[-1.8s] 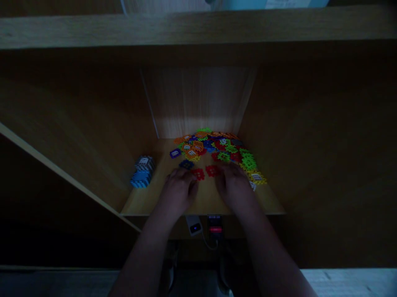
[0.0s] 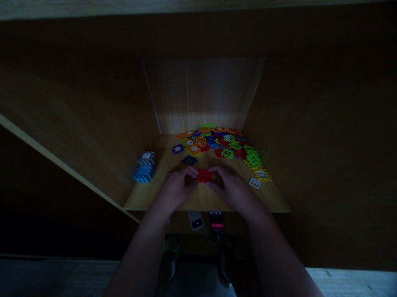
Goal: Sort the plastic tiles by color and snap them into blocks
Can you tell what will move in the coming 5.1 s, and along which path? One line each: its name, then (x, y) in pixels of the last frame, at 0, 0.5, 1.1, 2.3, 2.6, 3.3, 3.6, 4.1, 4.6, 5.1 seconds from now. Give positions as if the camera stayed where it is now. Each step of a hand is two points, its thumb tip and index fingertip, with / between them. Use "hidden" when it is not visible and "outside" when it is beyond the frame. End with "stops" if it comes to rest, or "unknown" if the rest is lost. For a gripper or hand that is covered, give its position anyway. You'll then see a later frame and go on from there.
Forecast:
red plastic tile: (219, 153) (219, 153) (219, 153) (219, 153) (220, 153) (218, 154) (216, 161) (214, 166) (212, 165) (202, 173)
green plastic tile: (228, 153) (228, 153) (228, 153) (225, 165) hidden hidden hidden hidden hidden (230, 166)
right hand: (209, 183)/(208, 173) (208, 183)/(208, 173) (210, 183)/(209, 180) (219, 168)/(227, 162) (216, 172)/(219, 161) (212, 172)/(219, 160) (219, 170)/(218, 163) (218, 172)/(217, 171) (216, 171)/(217, 168) (208, 180)/(208, 173)

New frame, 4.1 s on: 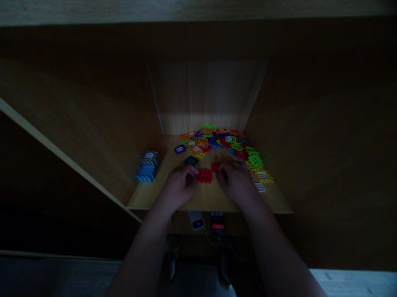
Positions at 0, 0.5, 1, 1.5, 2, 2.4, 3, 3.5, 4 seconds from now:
red plastic tile: (216, 167) (214, 165) (205, 173) stops
right hand: (220, 172)/(219, 171) (218, 172)/(219, 169) (210, 180)/(211, 173) (209, 182)/(209, 173) (209, 183)/(209, 174) (211, 178)/(212, 170) (226, 166)/(236, 161) (226, 167)/(233, 160) (224, 167)/(229, 158)

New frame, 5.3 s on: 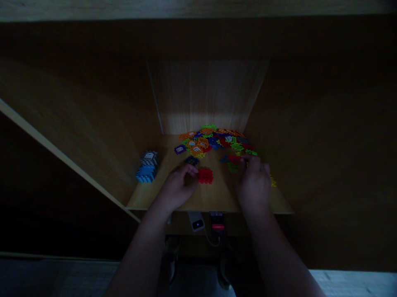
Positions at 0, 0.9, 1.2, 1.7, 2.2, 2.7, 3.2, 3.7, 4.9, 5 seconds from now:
red plastic tile: (234, 158) (207, 172) (208, 176) (207, 172) (206, 172) stops
left hand: (193, 180)/(199, 175) (201, 176)/(202, 163) (202, 177)/(207, 175) (198, 175)/(204, 173) (193, 175)/(197, 170) stops
right hand: (242, 162)/(239, 160) (216, 176)/(212, 171) (214, 180)/(210, 174) (213, 179)/(211, 175) (212, 179)/(211, 170) (211, 181)/(210, 170) (210, 181)/(209, 171) (214, 175)/(215, 169) unknown

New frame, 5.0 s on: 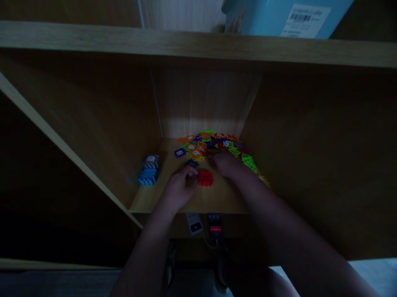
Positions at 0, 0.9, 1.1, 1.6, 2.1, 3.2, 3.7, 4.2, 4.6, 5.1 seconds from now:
red plastic tile: (207, 153) (205, 167) (205, 170) (207, 170) (209, 171) (206, 175) stops
left hand: (194, 178)/(199, 176) (199, 174)/(201, 161) (200, 174)/(204, 172) (201, 178)/(207, 175) (199, 176)/(203, 167) (195, 176)/(200, 174) stops
right hand: (212, 161)/(206, 159) (215, 179)/(205, 173) (214, 179)/(206, 177) (213, 179)/(214, 174) (213, 180)/(215, 174) (212, 183)/(212, 178) (212, 183)/(212, 178) (213, 178)/(213, 175) (218, 168)/(209, 161) (217, 162)/(207, 155)

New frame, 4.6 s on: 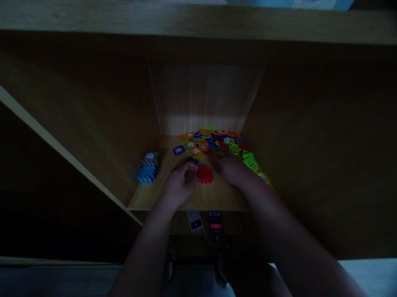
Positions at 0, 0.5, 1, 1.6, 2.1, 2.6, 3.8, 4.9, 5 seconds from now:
red plastic tile: (208, 152) (207, 151) (211, 156) (210, 157) (211, 153) (200, 169) (206, 170) stops
right hand: (218, 165)/(208, 158) (217, 159)/(207, 152) (215, 161)/(214, 157) (217, 161)/(214, 154) (216, 157)/(216, 154) (206, 168)/(203, 167) (212, 178)/(211, 171) (210, 181)/(210, 174) (210, 182)/(210, 175)

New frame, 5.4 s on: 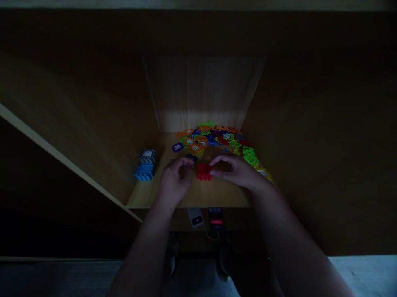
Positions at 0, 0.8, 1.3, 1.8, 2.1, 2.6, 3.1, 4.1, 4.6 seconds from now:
red plastic tile: hidden hidden (239, 133) (240, 133) (230, 139) (218, 146) (203, 161) (204, 162) (203, 166)
left hand: (188, 167)/(194, 165) (188, 168)/(193, 165) (188, 169)/(194, 165) (188, 168)/(194, 165) (188, 169)/(193, 164) (192, 167)/(196, 163) (200, 168)/(202, 160) (187, 166)/(192, 158) (188, 167)/(194, 162)
right hand: (210, 172)/(210, 168) (231, 150)/(235, 148) (238, 143)/(235, 136) (237, 143)/(237, 135) (235, 141)/(233, 137) (223, 147)/(221, 145) (208, 162)/(204, 162) (211, 169)/(211, 165) (209, 176)/(211, 171)

